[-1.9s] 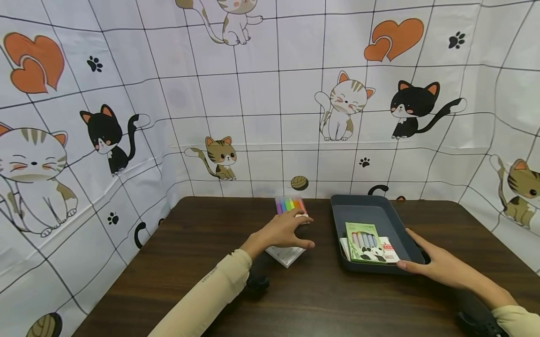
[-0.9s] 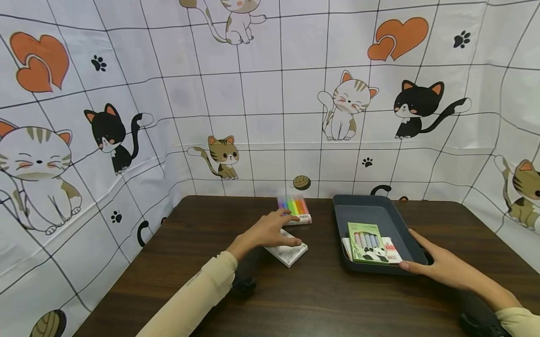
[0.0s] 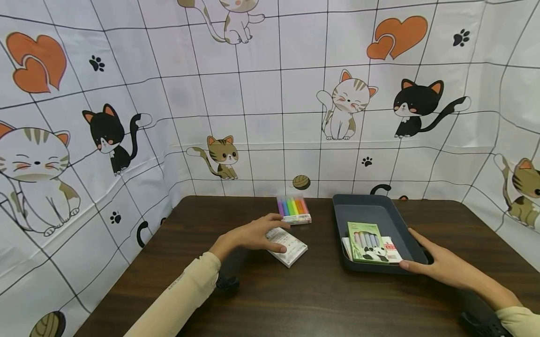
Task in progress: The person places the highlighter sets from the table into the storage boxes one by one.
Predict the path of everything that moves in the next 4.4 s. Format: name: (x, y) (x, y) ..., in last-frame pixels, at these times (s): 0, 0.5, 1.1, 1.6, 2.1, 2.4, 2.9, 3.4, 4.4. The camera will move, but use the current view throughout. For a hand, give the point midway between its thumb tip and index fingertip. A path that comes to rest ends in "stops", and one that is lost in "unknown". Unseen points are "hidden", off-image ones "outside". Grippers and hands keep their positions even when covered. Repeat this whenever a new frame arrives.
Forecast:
white highlighter box with printed text: (286, 246) (286, 246) (286, 248) (287, 248) (287, 250) (288, 251) (287, 250) (286, 244) (298, 227)
left hand: (284, 237) (282, 246) (283, 248) (283, 249) (281, 250) (281, 250) (280, 250) (279, 245) (291, 228)

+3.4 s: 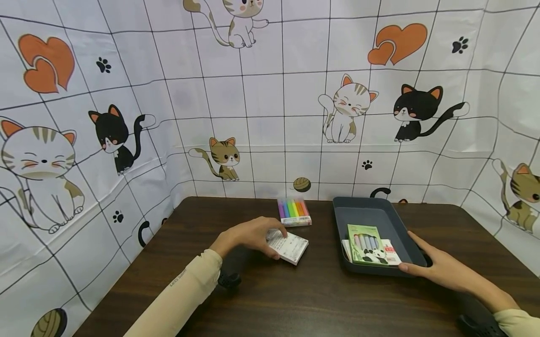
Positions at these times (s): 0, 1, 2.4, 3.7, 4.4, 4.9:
white highlighter box with printed text: (287, 245) (299, 228) (306, 211) (328, 208) (341, 205) (346, 204)
left hand: (279, 246) (291, 229) (300, 212) (322, 211) (334, 207) (339, 206)

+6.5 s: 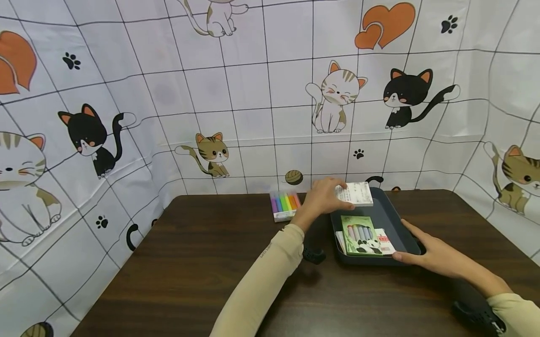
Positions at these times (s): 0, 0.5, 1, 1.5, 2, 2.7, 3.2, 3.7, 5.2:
white highlighter box with printed text: (354, 194) (358, 196) (363, 200) (363, 202) (360, 207) (354, 208) stops
left hand: (347, 197) (350, 199) (355, 202) (355, 204) (353, 206) (348, 200) (329, 196) (315, 196) (295, 197)

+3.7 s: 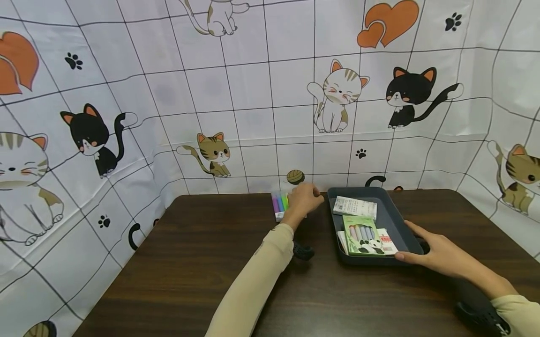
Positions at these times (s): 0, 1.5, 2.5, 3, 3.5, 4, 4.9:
left hand: (317, 196) (297, 197) (277, 194) (280, 197) (283, 200) (286, 202) (295, 208)

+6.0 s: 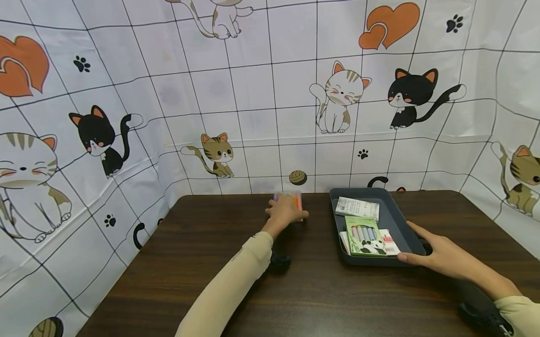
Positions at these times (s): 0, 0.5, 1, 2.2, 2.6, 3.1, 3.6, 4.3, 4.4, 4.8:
clear pack of rainbow highlighters: (289, 202) (292, 203) (292, 199) (320, 192) (336, 193) (344, 194) (349, 194) (360, 196) stops
left hand: (298, 212) (297, 210) (296, 206) (323, 195) (335, 196) (343, 198) (347, 198) (358, 200) stops

